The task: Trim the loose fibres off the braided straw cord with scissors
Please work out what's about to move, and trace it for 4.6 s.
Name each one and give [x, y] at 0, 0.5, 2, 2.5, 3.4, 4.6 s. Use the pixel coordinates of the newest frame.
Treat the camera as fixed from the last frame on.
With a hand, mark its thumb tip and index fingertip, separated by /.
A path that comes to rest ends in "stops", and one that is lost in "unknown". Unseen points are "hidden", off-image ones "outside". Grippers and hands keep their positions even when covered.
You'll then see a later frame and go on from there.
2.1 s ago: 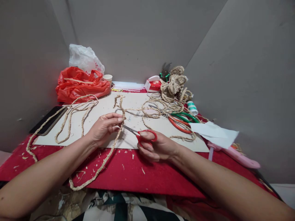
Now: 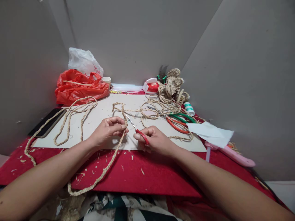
red-handled scissors: [137, 131] [138, 132] [138, 129] [145, 120] [159, 111] [148, 117]
long braided straw cord: [123, 134] [123, 133] [121, 132] [130, 141] [134, 135] [128, 133]
left hand: [127, 126]/[125, 125] [127, 123]/[124, 124] [126, 122]/[122, 123] [134, 140]/[133, 141] [135, 140]/[134, 137] [131, 131]/[132, 124]
right hand: [131, 137]/[144, 149] [133, 137]/[143, 151] [137, 131]/[150, 140] [148, 122]/[137, 135] [156, 112]/[148, 122] [145, 122]/[138, 130]

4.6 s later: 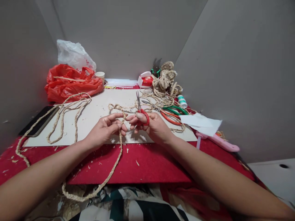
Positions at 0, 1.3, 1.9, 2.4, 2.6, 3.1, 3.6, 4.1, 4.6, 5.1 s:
red-handled scissors: [140, 110] [128, 126] [127, 130] [128, 129] [128, 129] [132, 118] [129, 123] [129, 123] [134, 118] [128, 130]
long braided straw cord: [121, 127] [114, 125] [119, 127] [121, 128] [121, 128] [122, 128] [124, 128] [124, 127] [119, 131] [115, 134]
left hand: [125, 124]/[125, 118] [117, 115]/[114, 113] [118, 117]/[116, 114] [119, 118]/[116, 114] [119, 117]/[116, 113] [120, 119]/[118, 116] [120, 116]/[120, 119] [121, 119]/[123, 117] [118, 116]/[122, 115] [118, 116]/[122, 113]
right hand: [137, 115]/[131, 124] [126, 133]/[136, 135] [123, 137]/[134, 140] [122, 136]/[139, 140] [122, 135]/[141, 139] [128, 124]/[128, 133] [126, 129]/[131, 142] [126, 130]/[130, 143] [131, 126]/[124, 137] [130, 131]/[133, 151]

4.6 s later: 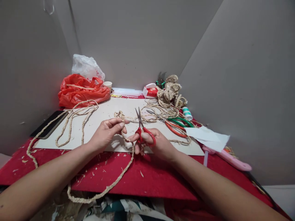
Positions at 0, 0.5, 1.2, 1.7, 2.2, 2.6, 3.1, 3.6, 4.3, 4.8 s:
red-handled scissors: [141, 127] [134, 139] [138, 135] [137, 134] [140, 131] [138, 132] [142, 129] [143, 127] [136, 133] [134, 133]
long braided straw cord: [125, 139] [122, 142] [124, 139] [124, 141] [123, 140] [121, 141] [120, 136] [124, 138] [120, 143] [121, 144]
right hand: [138, 135]/[130, 145] [137, 140]/[139, 160] [141, 133]/[145, 153] [141, 134]/[146, 151] [142, 132]/[153, 145] [142, 133]/[152, 146] [147, 133]/[155, 145] [146, 130]/[153, 145] [136, 141]/[144, 142] [137, 139]/[141, 135]

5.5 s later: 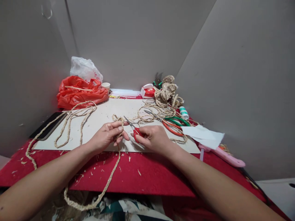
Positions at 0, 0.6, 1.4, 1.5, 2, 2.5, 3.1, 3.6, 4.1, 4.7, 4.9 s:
red-handled scissors: [134, 129] [132, 133] [138, 124] [143, 119] [141, 118] [154, 112] [150, 116] [156, 113] [168, 107] [157, 110] [148, 116]
long braided straw cord: [119, 145] [119, 144] [116, 146] [117, 146] [131, 145] [131, 133] [132, 132] [132, 136] [134, 134] [126, 127] [116, 128]
left hand: [124, 127]/[129, 125] [124, 128]/[131, 123] [124, 129]/[130, 122] [125, 129]/[130, 122] [134, 147]/[142, 146] [131, 137]/[136, 139] [131, 135]/[133, 138] [132, 141]/[129, 139] [132, 143]/[131, 137] [127, 131]/[125, 130] [122, 124]/[120, 123]
right hand: [136, 135]/[143, 141] [134, 138]/[140, 141] [136, 130]/[146, 139] [137, 124]/[146, 135] [143, 116]/[138, 127] [156, 111]/[143, 118] [146, 118]/[136, 122] [157, 113]/[144, 119] [168, 105]/[153, 111] [153, 108]/[146, 114] [141, 123]/[145, 128]

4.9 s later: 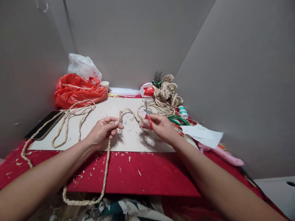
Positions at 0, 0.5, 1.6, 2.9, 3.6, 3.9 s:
red-handled scissors: [148, 115] [133, 130] [138, 125] [140, 114] [146, 110] [142, 113]
long braided straw cord: [115, 128] [112, 135] [114, 134] [128, 137] [126, 133] [119, 137]
left hand: [121, 123]/[119, 122] [123, 125]/[121, 124] [122, 125]/[122, 125] [129, 142]/[132, 143] [126, 141]/[128, 137] [127, 131]/[129, 135]
right hand: [141, 122]/[145, 127] [135, 135]/[140, 134] [136, 131]/[146, 137] [139, 116]/[134, 122] [142, 109]/[139, 114] [139, 114]/[132, 118]

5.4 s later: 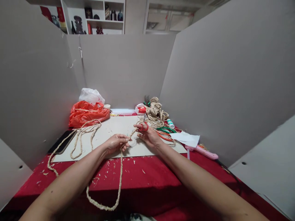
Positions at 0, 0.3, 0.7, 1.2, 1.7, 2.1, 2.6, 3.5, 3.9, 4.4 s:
red-handled scissors: [144, 123] [145, 125] [147, 124] [149, 123] [147, 122] [146, 108] [131, 113] [135, 117] [132, 139] [135, 134]
long braided straw cord: [127, 141] [126, 140] [128, 141] [136, 140] [133, 141] [127, 126] [114, 124] [127, 128] stops
left hand: [130, 140]/[130, 141] [127, 135]/[129, 140] [132, 141]/[131, 142] [136, 143]/[135, 146] [135, 143]/[134, 148] [126, 132]/[125, 135] [113, 127]/[112, 124] [127, 130]/[126, 131] [127, 132]/[126, 133] [128, 129]/[126, 130]
right hand: [142, 124]/[139, 125] [143, 124]/[141, 125] [145, 124]/[143, 125] [146, 124]/[147, 126] [144, 121]/[146, 126] [139, 105]/[143, 111] [126, 110]/[127, 114] [132, 117]/[132, 121] [131, 140]/[133, 151] [136, 132]/[140, 143]

